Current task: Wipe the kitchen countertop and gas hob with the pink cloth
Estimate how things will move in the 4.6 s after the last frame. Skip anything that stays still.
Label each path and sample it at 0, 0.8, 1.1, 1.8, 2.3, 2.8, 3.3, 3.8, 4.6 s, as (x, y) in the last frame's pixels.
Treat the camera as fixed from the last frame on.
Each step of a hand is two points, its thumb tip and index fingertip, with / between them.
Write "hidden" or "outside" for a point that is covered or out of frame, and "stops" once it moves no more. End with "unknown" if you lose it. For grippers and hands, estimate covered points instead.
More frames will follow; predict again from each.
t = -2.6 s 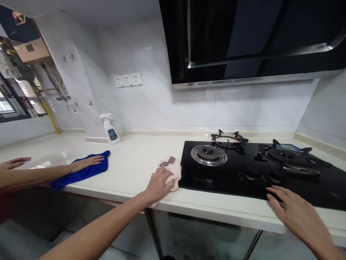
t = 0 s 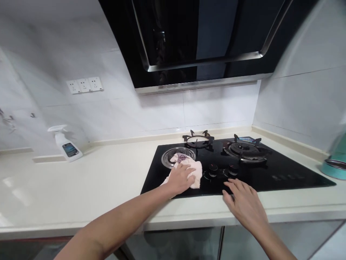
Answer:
pink cloth: (185, 171) (200, 158) (189, 169) (123, 189) (124, 198) (207, 192) (179, 196) (86, 214) (181, 187)
left hand: (194, 177)/(195, 171) (207, 165)/(205, 159) (193, 180)/(192, 170) (120, 196)/(119, 188) (120, 211)/(119, 206) (224, 225)/(214, 200) (178, 232)/(177, 212) (83, 219)/(87, 212) (144, 171)/(145, 171)

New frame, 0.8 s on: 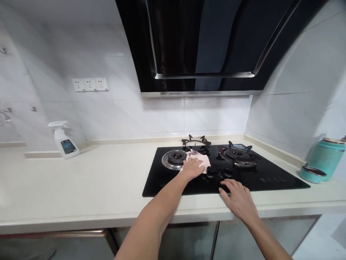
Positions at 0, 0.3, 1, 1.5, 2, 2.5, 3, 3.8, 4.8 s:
pink cloth: (197, 161) (187, 171) (124, 187) (125, 195) (204, 192) (178, 196) (87, 210) (181, 187) (196, 157)
left hand: (205, 167)/(203, 162) (192, 180)/(191, 172) (122, 193)/(121, 186) (123, 206)/(121, 203) (220, 220)/(212, 198) (179, 227)/(178, 209) (86, 214)/(88, 207) (147, 170)/(147, 171) (133, 196)/(132, 186)
right hand: (222, 188)/(221, 185) (223, 189)/(221, 184) (223, 189)/(222, 184) (222, 189)/(221, 183) (224, 186)/(221, 184) (223, 188)/(222, 184) (222, 189)/(221, 184) (221, 188)/(219, 183) (192, 158)/(197, 154)

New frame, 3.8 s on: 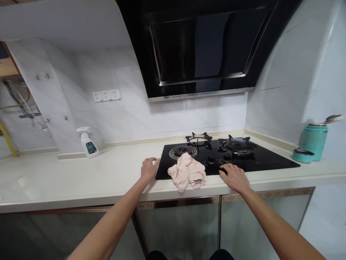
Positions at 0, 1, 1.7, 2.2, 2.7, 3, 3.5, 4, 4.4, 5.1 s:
pink cloth: (187, 172) (199, 148) (187, 167) (218, 171) (229, 172) (168, 179) (216, 177) (218, 172) (180, 170) (188, 173)
left hand: (158, 158)/(158, 161) (148, 180)/(146, 174) stops
right hand: (222, 170)/(220, 168) (195, 148)/(200, 146) (180, 173)/(182, 169) (218, 174)/(219, 176) (216, 175)/(220, 173) (157, 189)/(159, 181) (218, 189)/(221, 189) (205, 180)/(206, 176) (170, 176)/(171, 177) unknown

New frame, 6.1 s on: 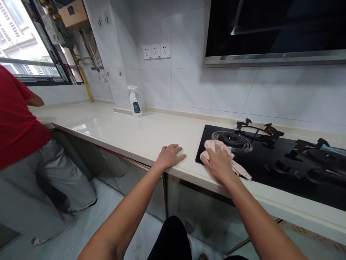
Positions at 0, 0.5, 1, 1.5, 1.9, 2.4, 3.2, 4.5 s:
pink cloth: (220, 156) (202, 158) (267, 185) (194, 164) (213, 169) (216, 163) (209, 156) (224, 181)
left hand: (185, 155)/(183, 150) (181, 153)/(182, 150) (183, 155)/(183, 151) (179, 154)/(182, 150) (180, 153)/(182, 150) (181, 152)/(180, 146) (213, 158)/(211, 151) (222, 195)/(226, 184)
right hand: (202, 156)/(205, 149) (201, 165)/(197, 157) (265, 196)/(260, 193) (188, 169)/(185, 163) (210, 173)/(206, 169) (209, 164)/(209, 155) (255, 182)/(251, 170) (255, 183)/(252, 172)

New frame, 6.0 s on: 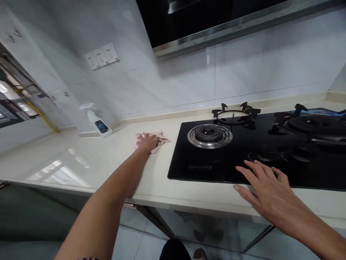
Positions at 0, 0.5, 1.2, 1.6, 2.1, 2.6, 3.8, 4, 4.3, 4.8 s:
pink cloth: (151, 142) (170, 139) hidden hidden (160, 161) (114, 171) (174, 193) (136, 188) (107, 188) (171, 200)
left hand: (161, 140)/(159, 138) (177, 140)/(174, 135) unknown

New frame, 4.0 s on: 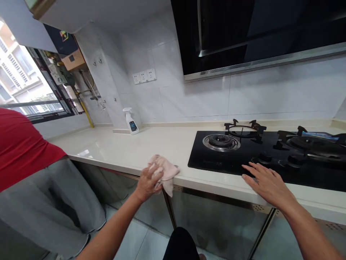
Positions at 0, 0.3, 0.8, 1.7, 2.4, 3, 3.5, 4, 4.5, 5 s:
pink cloth: (162, 172) (141, 168) (189, 181) (198, 163) (220, 172) (172, 156) (153, 162) (223, 183) (176, 175) (151, 170)
left hand: (162, 183)/(163, 175) (140, 172)/(143, 162) (200, 183)/(197, 174) (204, 158)/(202, 152) (234, 174)/(234, 166) (180, 154)/(177, 148) (157, 160)/(157, 158) (238, 193)/(235, 182) (178, 180)/(180, 167) (154, 170)/(154, 163)

